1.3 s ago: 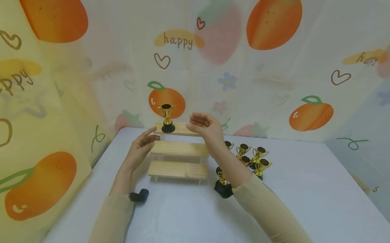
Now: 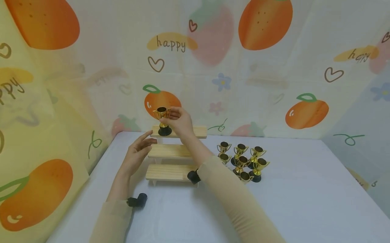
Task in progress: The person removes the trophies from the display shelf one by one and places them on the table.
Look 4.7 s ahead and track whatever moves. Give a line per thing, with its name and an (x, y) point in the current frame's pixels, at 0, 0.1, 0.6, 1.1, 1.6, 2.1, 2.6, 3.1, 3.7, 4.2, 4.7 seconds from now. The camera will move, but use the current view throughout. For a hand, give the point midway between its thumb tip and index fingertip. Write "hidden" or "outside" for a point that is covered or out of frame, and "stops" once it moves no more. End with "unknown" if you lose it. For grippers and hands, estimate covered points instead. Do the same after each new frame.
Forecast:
small gold trophy with black base: (163, 122) (163, 121) (163, 122) (163, 121) (169, 120) (180, 120) (183, 122) (194, 128) (211, 136) (222, 142) (234, 145)
right hand: (161, 114) (161, 114) (159, 113) (160, 114) (164, 114) (175, 113) (179, 115) (190, 121) (207, 129) (219, 135) (231, 138)

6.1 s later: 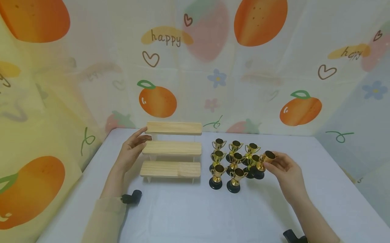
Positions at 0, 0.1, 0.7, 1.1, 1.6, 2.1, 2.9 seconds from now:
small gold trophy with black base: (263, 165) (263, 166) (259, 174) (257, 178) (255, 180) stops
right hand: (261, 157) (260, 159) (256, 168) (255, 170) (253, 174) stops

